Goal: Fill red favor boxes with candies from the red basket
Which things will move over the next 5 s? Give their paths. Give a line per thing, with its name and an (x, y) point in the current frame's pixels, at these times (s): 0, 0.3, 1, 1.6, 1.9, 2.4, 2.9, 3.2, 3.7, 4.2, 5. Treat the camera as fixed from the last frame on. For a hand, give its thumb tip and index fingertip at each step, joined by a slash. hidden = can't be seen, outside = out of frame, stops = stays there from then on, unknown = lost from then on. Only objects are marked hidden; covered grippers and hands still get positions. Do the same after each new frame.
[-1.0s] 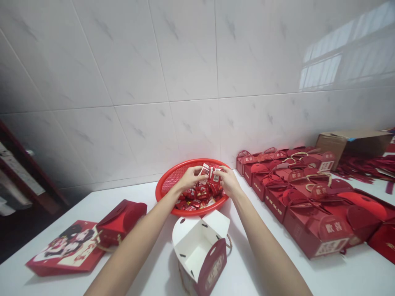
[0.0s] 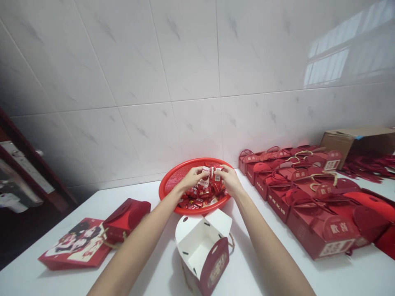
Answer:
left hand: (212, 173)/(213, 174) (213, 174)/(211, 176) (211, 171)/(207, 175) (207, 174)/(206, 167) (206, 173)/(204, 166) (205, 170)/(204, 172) (202, 183)/(207, 183) (204, 191)/(209, 188) (201, 170)/(207, 167) (204, 171)/(207, 167) (199, 174)/(203, 168)

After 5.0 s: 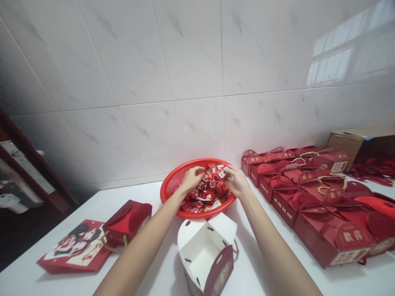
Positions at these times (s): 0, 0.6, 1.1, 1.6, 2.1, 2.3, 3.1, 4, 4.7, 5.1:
left hand: (202, 175)/(205, 169) (200, 191)/(210, 189) (197, 191)/(204, 181) (194, 180)/(196, 171) (212, 208)/(221, 195) (205, 197)/(211, 186) (213, 206)/(219, 196) (200, 193)/(204, 190) (201, 198)/(205, 197) (206, 186)/(207, 180)

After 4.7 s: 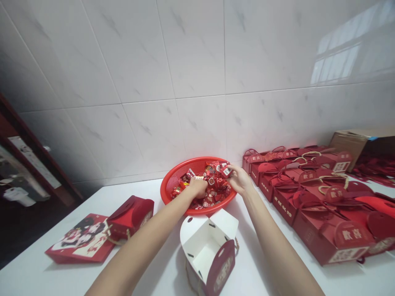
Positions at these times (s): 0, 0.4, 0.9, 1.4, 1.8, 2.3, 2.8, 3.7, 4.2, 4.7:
red favor box with rope handles: (210, 254) (210, 254) (210, 254) (213, 262) (213, 264) (216, 265) (220, 271) (224, 273) (216, 267) (219, 272)
bunch of red and white candy packets: (224, 170) (223, 170) (210, 202) (209, 238) (210, 266) hidden hidden hidden hidden hidden
left hand: (202, 195)/(206, 194) (207, 183)/(208, 177) (192, 230)/(195, 225) (190, 247)/(196, 232) (193, 249)/(198, 232) (210, 229)/(215, 218) (204, 222)/(206, 207) (221, 263)/(226, 251) (198, 242)/(204, 220) (197, 268)/(201, 227)
right hand: (226, 166)/(228, 165) (224, 164)/(226, 162) (207, 202)/(199, 197) (204, 233)/(194, 236) (217, 219)/(206, 206) (239, 255)/(231, 225) (231, 263)/(224, 247) (240, 238)/(236, 239) (245, 256)/(245, 248) (251, 243)/(249, 223)

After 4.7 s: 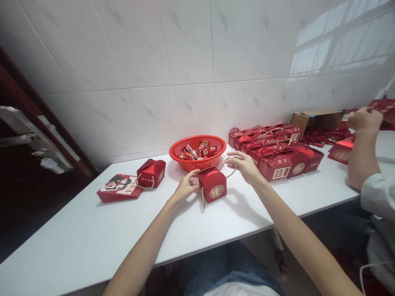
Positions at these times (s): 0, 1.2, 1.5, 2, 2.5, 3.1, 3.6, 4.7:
red favor box with rope handles: (212, 185) (224, 184) (224, 184) (228, 180) (250, 177) (332, 166) (327, 168) (315, 162)
red favor box with rope handles: (151, 173) (151, 173) (151, 173) (151, 173) (151, 173) (151, 173) (151, 173) (173, 178)
left hand: (200, 186)/(200, 170) (209, 187)/(206, 173) (209, 186)/(207, 171) (215, 143)/(216, 143) (251, 139)/(252, 135) (208, 161)/(209, 160) (181, 168)/(183, 164) (171, 164)/(169, 163)
right hand: (228, 160)/(228, 156) (222, 158)/(223, 157) (224, 157)/(225, 156) (218, 159)/(221, 152) (243, 155)/(242, 150) (341, 141)/(343, 138) (325, 148)/(325, 146) (210, 168)/(205, 162)

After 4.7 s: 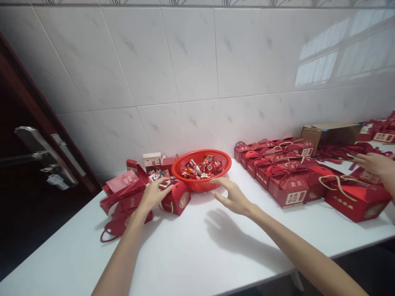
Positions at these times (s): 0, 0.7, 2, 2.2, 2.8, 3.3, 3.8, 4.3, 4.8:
red favor box with rope handles: (175, 198) (196, 202) (202, 212) (202, 213) (212, 206) stops
left hand: (173, 184)/(171, 182) (194, 180)/(196, 180) (187, 217)/(198, 188) (190, 220)/(200, 189) (192, 181)/(196, 176) (193, 175)/(194, 171) (193, 162)/(193, 161) (198, 170)/(196, 171) (223, 157)/(222, 165)
right hand: (214, 192)/(209, 184) (204, 215)/(195, 202) (216, 194)/(207, 187) (213, 197)/(210, 187) (229, 185)/(222, 177) (231, 185)/(225, 181) (228, 190)/(224, 184) (228, 192)/(223, 185) (235, 179)/(232, 174)

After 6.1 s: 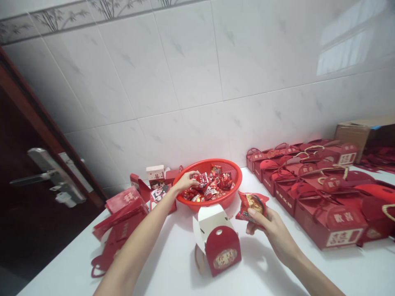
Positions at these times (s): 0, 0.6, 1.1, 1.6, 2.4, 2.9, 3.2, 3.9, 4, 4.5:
small orange-red candy packet: hidden hidden hidden hidden hidden hidden hidden (210, 178) (211, 178) (212, 212)
left hand: (199, 182)/(201, 174) (189, 201)/(197, 197) (187, 202)/(192, 202) (190, 196)/(194, 190) (207, 182)/(205, 180) (201, 185)/(205, 181) (206, 192)/(210, 184) (210, 185)/(214, 177) (212, 184)/(214, 175) (214, 212)/(221, 206)

